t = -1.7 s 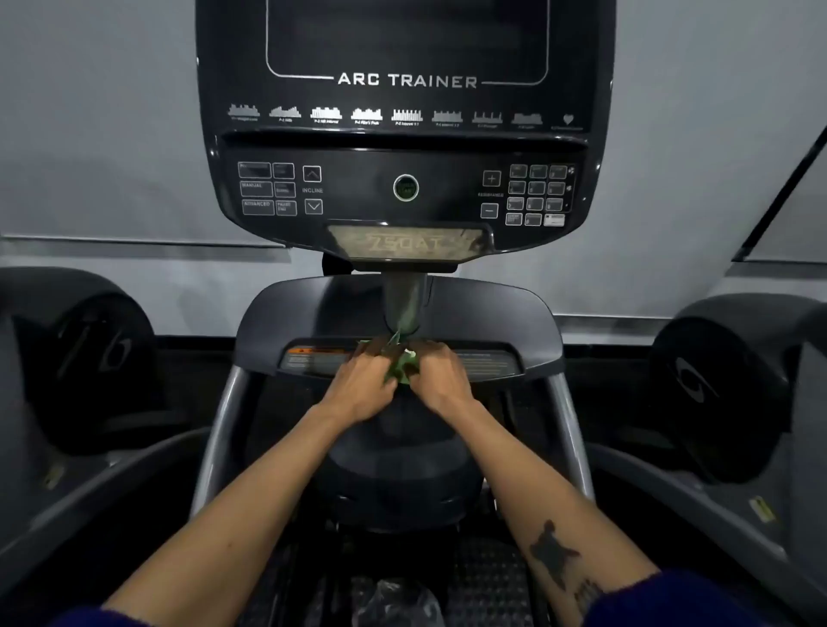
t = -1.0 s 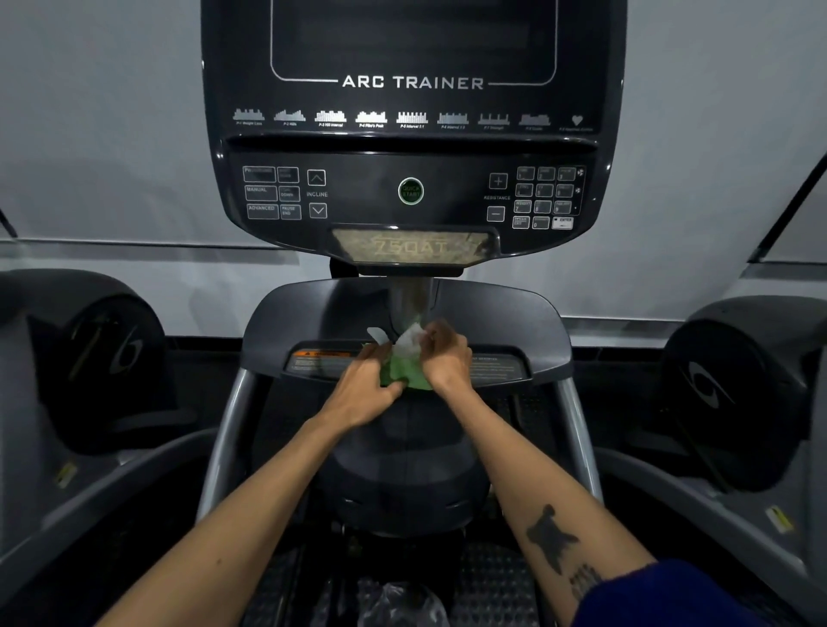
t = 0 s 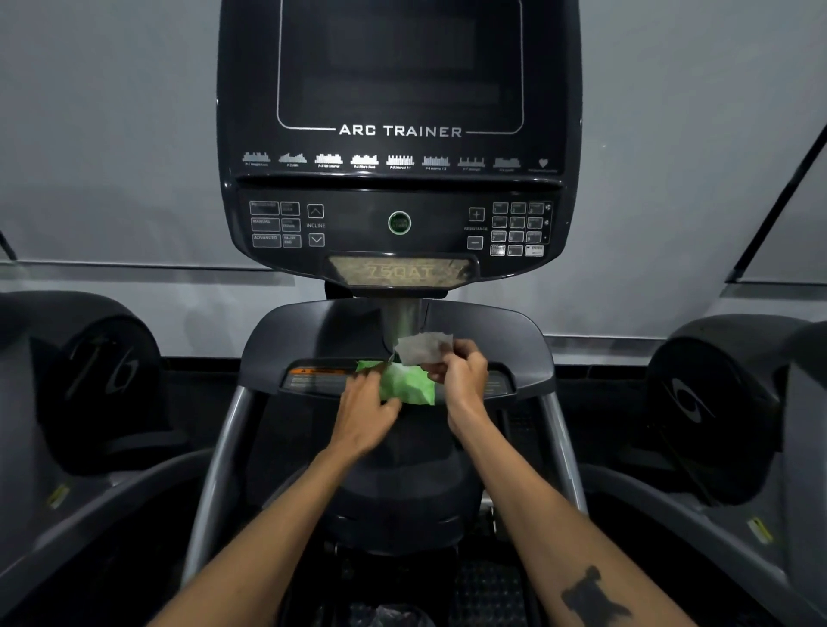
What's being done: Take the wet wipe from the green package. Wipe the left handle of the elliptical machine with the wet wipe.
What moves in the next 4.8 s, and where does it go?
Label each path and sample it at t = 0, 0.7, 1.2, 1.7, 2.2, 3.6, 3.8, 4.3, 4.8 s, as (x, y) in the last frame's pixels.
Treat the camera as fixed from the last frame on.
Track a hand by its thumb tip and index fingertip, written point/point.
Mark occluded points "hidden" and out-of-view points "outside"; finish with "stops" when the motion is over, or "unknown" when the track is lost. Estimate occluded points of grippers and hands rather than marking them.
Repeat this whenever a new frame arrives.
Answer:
white wet wipe: (424, 348) (335, 388) (1, 292) hidden outside outside outside outside outside
green wet wipe package: (402, 383) (328, 401) stops
left hand: (395, 398)/(390, 376) (310, 369)/(304, 363) outside unknown
right hand: (444, 351)/(437, 347) (360, 351)/(344, 378) (114, 316)/(92, 294) unknown

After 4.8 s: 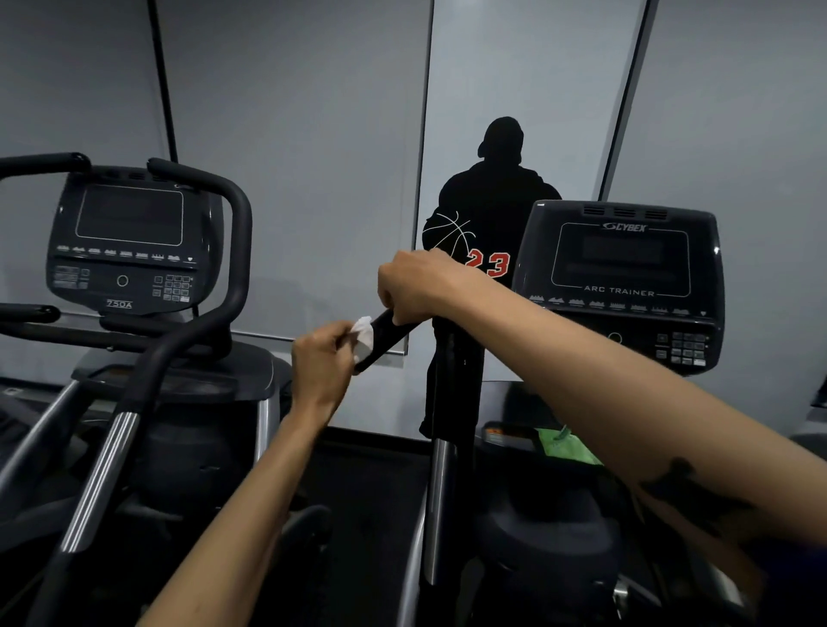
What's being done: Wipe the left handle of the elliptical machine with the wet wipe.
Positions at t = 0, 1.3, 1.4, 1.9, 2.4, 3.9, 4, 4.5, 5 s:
white wet wipe: (362, 337) (355, 352) (353, 346) (336, 356) (337, 367) (365, 349) (372, 340) (388, 325) (388, 323)
left hand: (354, 328)/(357, 339) (340, 365)/(349, 353) (352, 341)/(352, 344) (337, 357)/(342, 355) (341, 373)/(341, 357) (337, 387)/(357, 338) (357, 369)/(369, 330) (384, 342)/(390, 329) (374, 338)/(378, 328)
right hand: (402, 301)/(403, 306) (415, 302)/(420, 297) (417, 302)/(415, 295) (430, 299)/(430, 296) (432, 301)/(432, 301) (438, 292)/(424, 298) (438, 293)/(424, 297) (440, 287)/(420, 291) (446, 281)/(416, 280)

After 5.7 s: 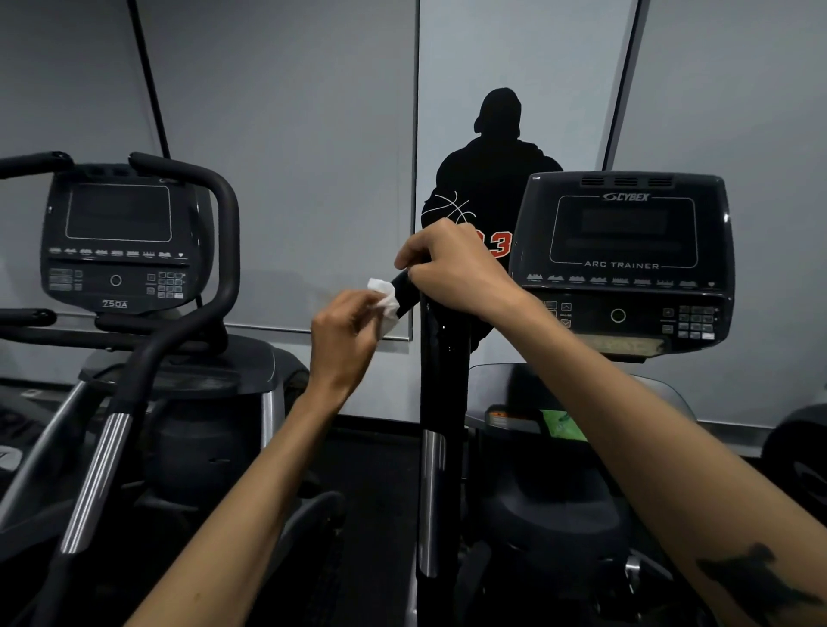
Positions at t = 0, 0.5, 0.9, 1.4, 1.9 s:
white wet wipe: (384, 297) (355, 317) (365, 309) (358, 322) (361, 306)
left hand: (379, 308)/(380, 301) (355, 311)/(356, 308) (355, 326)/(363, 312) (340, 329)/(353, 311) (351, 304)/(366, 298)
right hand: (431, 268)/(403, 268) (431, 266)/(404, 269) (428, 264)/(398, 263) (445, 228)/(434, 233) (414, 322)/(397, 332)

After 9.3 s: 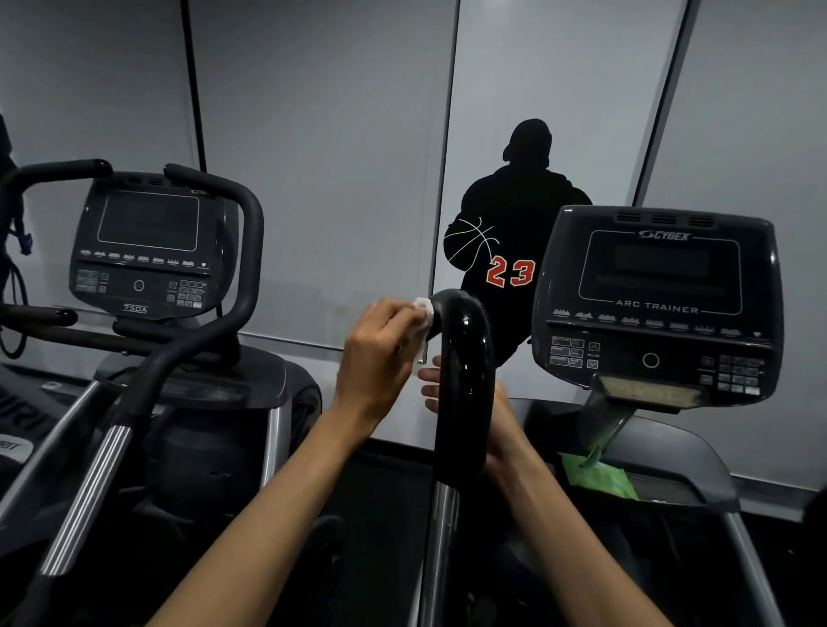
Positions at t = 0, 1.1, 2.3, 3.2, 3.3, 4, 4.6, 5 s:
white wet wipe: (423, 317) (366, 352) (403, 328) (451, 276) (457, 278) (447, 278) (483, 257) (457, 286)
left hand: (418, 321)/(416, 316) (374, 338)/(372, 337) (410, 314)/(408, 310) (455, 276)/(458, 277) (466, 279)/(470, 279) (462, 281)/(462, 283) (484, 241)/(492, 257) (428, 287)/(432, 286)
right hand: (438, 369)/(428, 368) (437, 380)/(418, 388) (471, 369)/(463, 353) (475, 281)/(471, 267) (473, 280)/(473, 266) (487, 276)/(484, 264) (482, 257)/(484, 244) (459, 303)/(457, 284)

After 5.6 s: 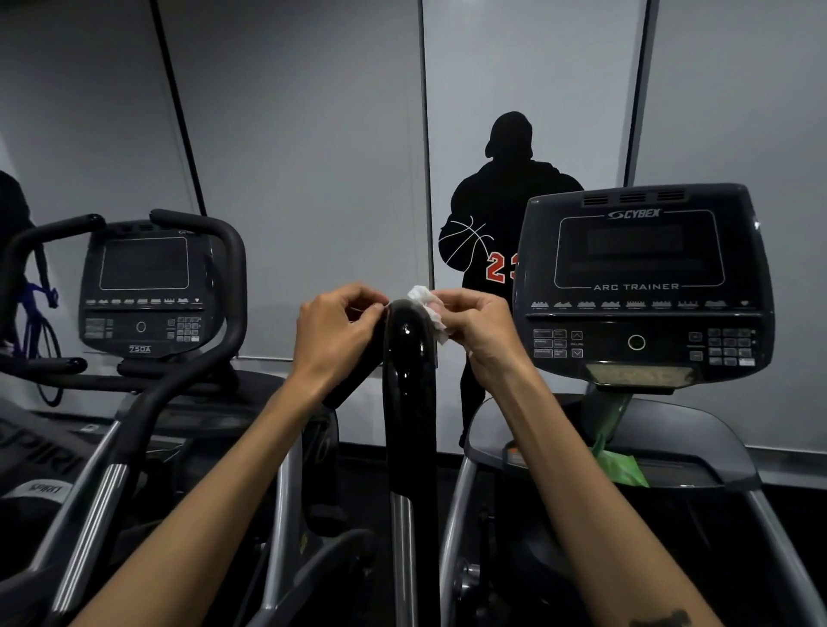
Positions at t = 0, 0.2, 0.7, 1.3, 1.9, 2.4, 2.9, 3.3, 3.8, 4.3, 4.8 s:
white wet wipe: (428, 309) (412, 296) (410, 295) (415, 295) hidden hidden (412, 292) (418, 297) (434, 310) (423, 320) (407, 296)
left hand: (381, 303)/(389, 303) (381, 307)/(392, 304) (383, 315)/(392, 304) (377, 325)/(390, 303) (378, 314)/(394, 304) (383, 311)/(396, 308) (383, 299)/(393, 307) (388, 289)/(398, 290) (405, 293)/(415, 297) (408, 292)/(411, 300) (396, 287)/(391, 278)
right hand: (425, 314)/(421, 302) (410, 301)/(407, 293) (411, 315)/(406, 302) (418, 307)/(412, 299) (412, 328)/(399, 324) (415, 323)/(405, 313) (413, 295)/(407, 290) (422, 311)/(419, 305) (428, 325)/(436, 320) (414, 331)/(421, 325) (417, 299)/(416, 290)

